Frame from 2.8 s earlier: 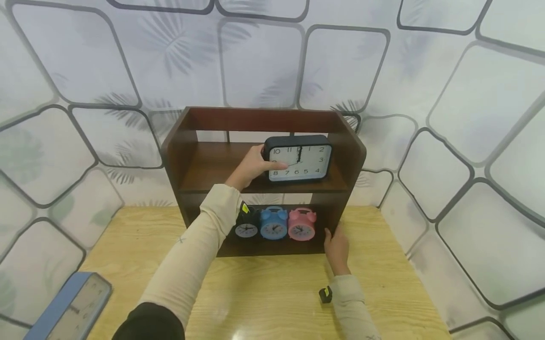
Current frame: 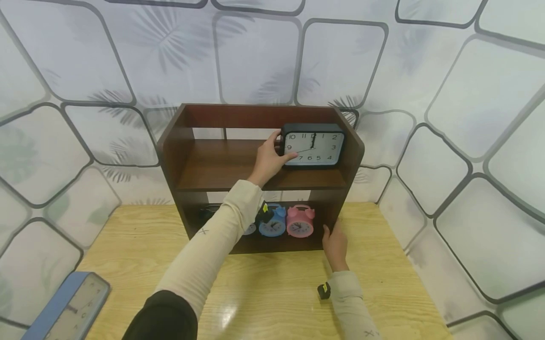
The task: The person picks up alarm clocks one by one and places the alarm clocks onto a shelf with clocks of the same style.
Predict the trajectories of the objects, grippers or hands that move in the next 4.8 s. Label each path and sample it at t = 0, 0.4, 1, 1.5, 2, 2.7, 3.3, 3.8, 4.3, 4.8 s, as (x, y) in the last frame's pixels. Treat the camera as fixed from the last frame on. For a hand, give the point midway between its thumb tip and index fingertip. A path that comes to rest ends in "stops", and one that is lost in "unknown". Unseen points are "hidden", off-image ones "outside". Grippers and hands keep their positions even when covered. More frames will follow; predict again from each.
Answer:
left hand: (290, 141) (289, 140) (271, 148) (254, 178) (229, 205) (150, 222) (102, 247) (77, 272) (71, 282) (70, 289)

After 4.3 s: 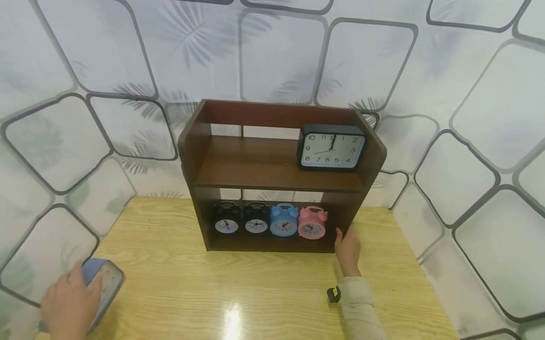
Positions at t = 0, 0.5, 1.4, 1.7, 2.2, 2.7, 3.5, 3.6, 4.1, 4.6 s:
blue rectangular alarm clock: (85, 297) (86, 296) (100, 289) (108, 284) (111, 280) (112, 279) (116, 275) stops
left hand: (90, 270) (88, 276) (100, 270) (110, 264) (98, 267) (95, 289) (116, 284) (116, 284) (114, 285) (110, 286)

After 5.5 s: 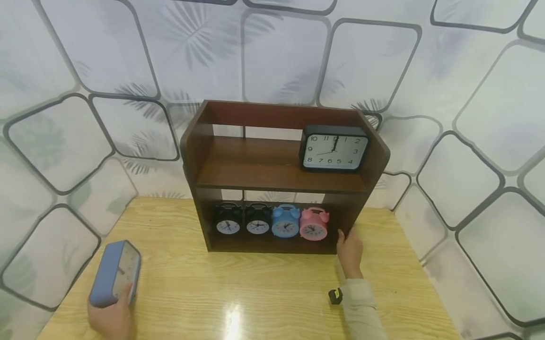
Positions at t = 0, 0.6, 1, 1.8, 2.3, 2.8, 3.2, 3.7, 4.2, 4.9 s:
blue rectangular alarm clock: (116, 274) (115, 274) (115, 274) (117, 274) (112, 257) (135, 230) (176, 196) (232, 162) (251, 155) (255, 152)
left hand: (110, 286) (109, 289) (114, 289) (110, 289) (109, 269) (127, 235) (167, 201) (224, 163) (242, 155) (244, 150)

